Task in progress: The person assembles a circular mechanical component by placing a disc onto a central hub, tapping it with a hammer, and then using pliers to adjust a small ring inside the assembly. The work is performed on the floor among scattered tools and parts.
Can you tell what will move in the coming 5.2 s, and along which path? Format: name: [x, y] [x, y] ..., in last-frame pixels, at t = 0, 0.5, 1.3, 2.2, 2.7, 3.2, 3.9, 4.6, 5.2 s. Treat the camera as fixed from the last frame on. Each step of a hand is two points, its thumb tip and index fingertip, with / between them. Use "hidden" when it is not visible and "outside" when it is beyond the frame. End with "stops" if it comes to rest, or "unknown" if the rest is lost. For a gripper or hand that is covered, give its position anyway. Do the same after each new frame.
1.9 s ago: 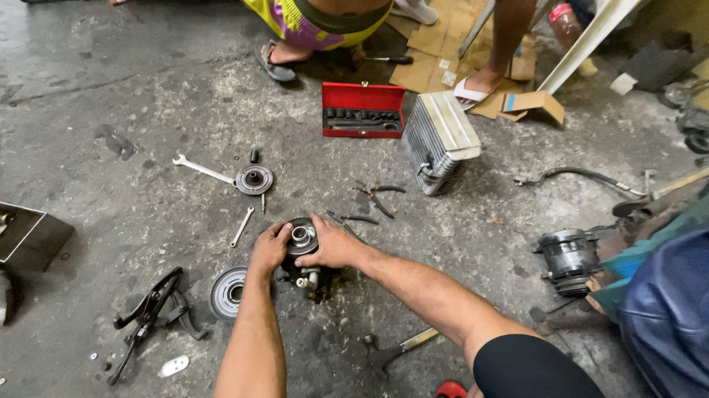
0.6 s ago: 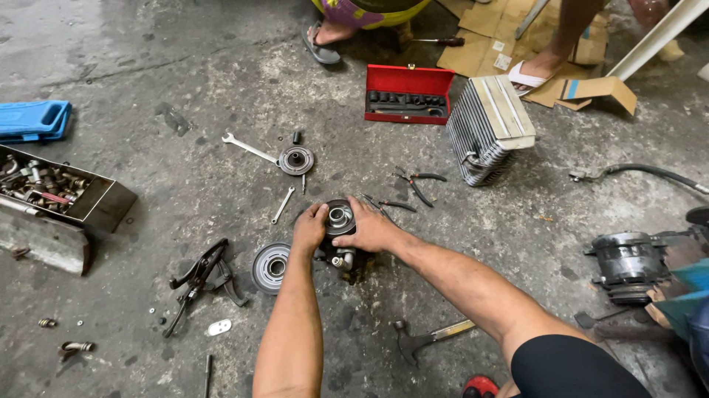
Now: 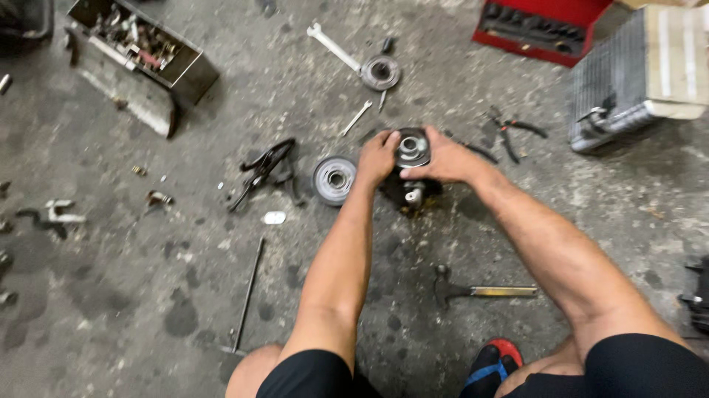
dark metal compressor body: [412, 170] [432, 186] [422, 175] [423, 164] [358, 186] [389, 194] [378, 198] [384, 203] [384, 203]
round metal pulley disc: [336, 179] [336, 179] [333, 180] [342, 186] [293, 170] [364, 155] [397, 153] [404, 159] [397, 159]
left hand: [397, 135]/[392, 134] [441, 165]/[435, 151] [335, 187]/[307, 188] [345, 164]/[328, 168] [266, 144]/[264, 153] [323, 127]/[340, 135] [378, 136]/[374, 148] [384, 139]/[372, 154] [376, 141]/[369, 155]
right hand: [406, 179]/[421, 136] [439, 205]/[433, 142] [423, 186]/[442, 133] [419, 176]/[443, 122] [362, 206]/[358, 143] [398, 194]/[403, 140] [407, 185]/[412, 147] [423, 154]/[418, 155] [418, 160]/[412, 156]

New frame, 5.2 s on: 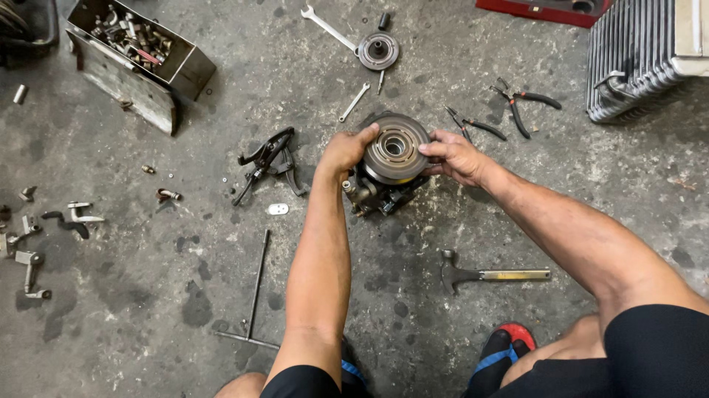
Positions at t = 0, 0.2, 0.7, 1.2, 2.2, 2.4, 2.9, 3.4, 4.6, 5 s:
dark metal compressor body: [383, 192] [379, 207] [396, 220] [399, 220] [380, 224] [381, 223] [394, 211] [384, 218] stops
round metal pulley disc: [395, 147] [390, 167] [405, 197] [395, 202] [403, 210] [402, 204] [426, 171] [406, 192] stops
claw hammer: [490, 274] [490, 274] [490, 274] [490, 274] [490, 274] [490, 274] [490, 274] [490, 274] [481, 281] [516, 223]
left hand: [377, 128]/[373, 142] [375, 149]/[370, 158] [399, 189]/[371, 157] [384, 246]/[359, 171] [382, 231]/[384, 195] [374, 214]/[374, 185] [362, 203]/[371, 190] [361, 199]/[371, 187] [365, 197]/[372, 190] [359, 196]/[366, 193]
right hand: [422, 146]/[418, 141] [419, 166]/[419, 162] [416, 181]/[424, 182] [408, 195]/[410, 187] [408, 254]/[378, 187] [410, 250]/[379, 185] [434, 223]/[414, 138] [421, 240]/[389, 161] [490, 295]/[490, 275] [497, 221]/[509, 234]

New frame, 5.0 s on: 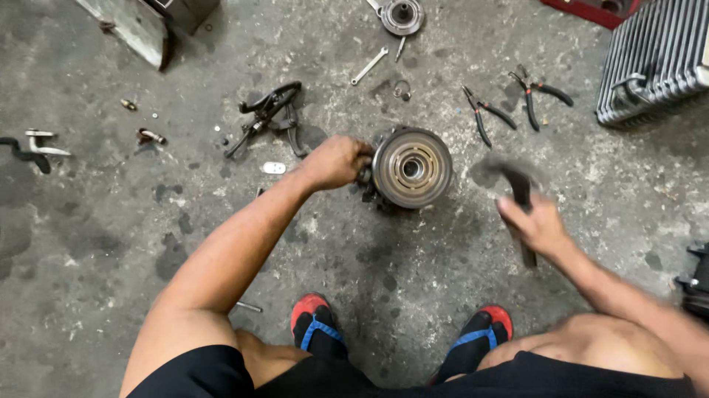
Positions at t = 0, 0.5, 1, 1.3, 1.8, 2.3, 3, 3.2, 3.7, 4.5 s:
dark metal compressor body: [383, 190] [390, 193] [382, 160] [372, 163] [379, 168] [385, 170] stops
round metal pulley disc: [412, 168] [414, 165] [420, 168] [410, 173] [416, 184] [420, 190] stops
claw hammer: [521, 206] [466, 173] [467, 183] [457, 170] [476, 216] [465, 203] [463, 225] [455, 235] [437, 210] [454, 218]
left hand: [366, 162]/[372, 159] [384, 143]/[372, 149] [403, 156]/[350, 143] [388, 164]/[348, 145] [397, 171]/[355, 151] [403, 178]/[359, 151] [402, 175]/[365, 151] stops
right hand: [501, 202]/[509, 215] [433, 176]/[444, 166] [433, 182]/[447, 174] [428, 181]/[439, 176] [475, 235]/[477, 228] [467, 225]/[467, 212] [465, 242]/[468, 239] [458, 248]/[460, 245] [442, 229]/[443, 221] [467, 230]/[472, 237]

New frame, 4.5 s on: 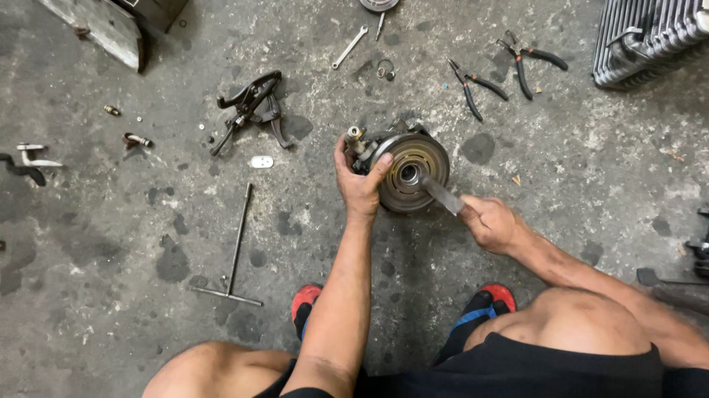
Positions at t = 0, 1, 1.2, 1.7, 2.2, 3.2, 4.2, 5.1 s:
claw hammer: [446, 198] [440, 176] [451, 181] [433, 218] [430, 215] [442, 211] [431, 201] [440, 214]
right hand: [460, 209]/[466, 214] [455, 185]/[460, 199] [466, 189]/[466, 204] [449, 225]/[451, 225] [441, 213]/[443, 218] [455, 214]/[453, 217] [452, 211]/[457, 215] [454, 211]/[452, 212]

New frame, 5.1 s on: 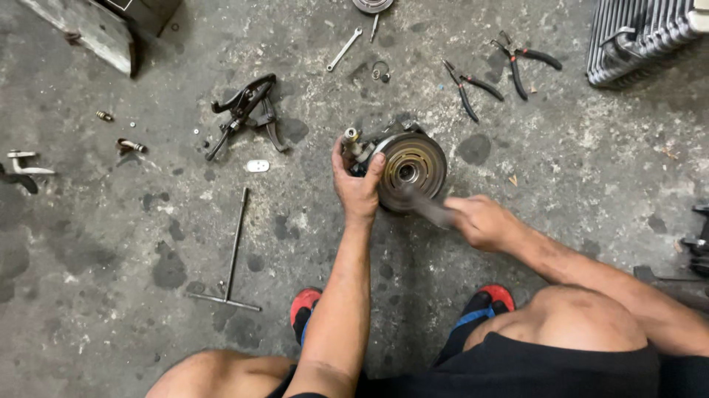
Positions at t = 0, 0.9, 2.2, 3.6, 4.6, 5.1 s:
claw hammer: [435, 211] [436, 211] [424, 186] [427, 186] [455, 186] [435, 196]
right hand: [449, 208]/[447, 209] [448, 206]/[447, 210] [451, 194]/[450, 203] [450, 187]/[453, 201] [472, 188]/[470, 198] [447, 194]/[452, 206]

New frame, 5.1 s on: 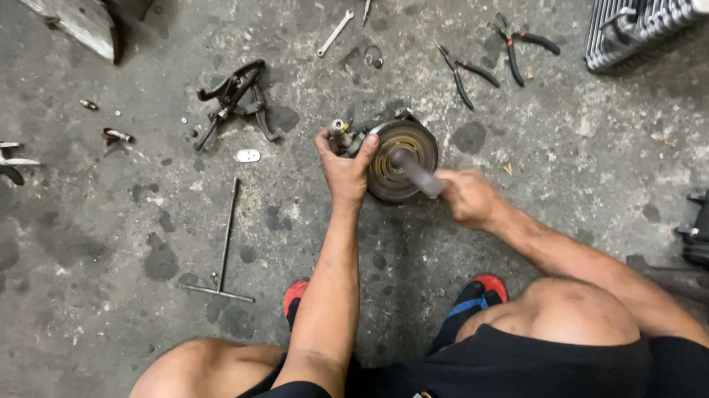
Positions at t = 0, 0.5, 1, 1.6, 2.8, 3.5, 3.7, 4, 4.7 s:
dark metal compressor body: [358, 140] [359, 140] [357, 138] [359, 140] [373, 148] [382, 138] [376, 142] [368, 146] [377, 146]
round metal pulley disc: [401, 161] [401, 161] [400, 160] [400, 162] [391, 178] [412, 166] [407, 170] [398, 172] [406, 155]
claw hammer: [424, 180] [428, 197] [432, 160] [421, 178] hidden [500, 195] [498, 194] [493, 196] [435, 130]
left hand: [373, 138]/[337, 125] [377, 137]/[340, 126] [378, 136]/[339, 125] [383, 135]/[343, 127] [359, 129]/[363, 132] [359, 118]/[366, 126] [354, 122]/[363, 130] [342, 125]/[351, 131] [360, 106]/[364, 115]
right hand: [436, 178]/[441, 190] [448, 198]/[452, 210] [455, 170]/[458, 185] [440, 184]/[441, 197] [407, 203]/[366, 149] [502, 212]/[525, 199] [499, 221]/[519, 204] [506, 218]/[518, 201] [419, 163]/[429, 142]

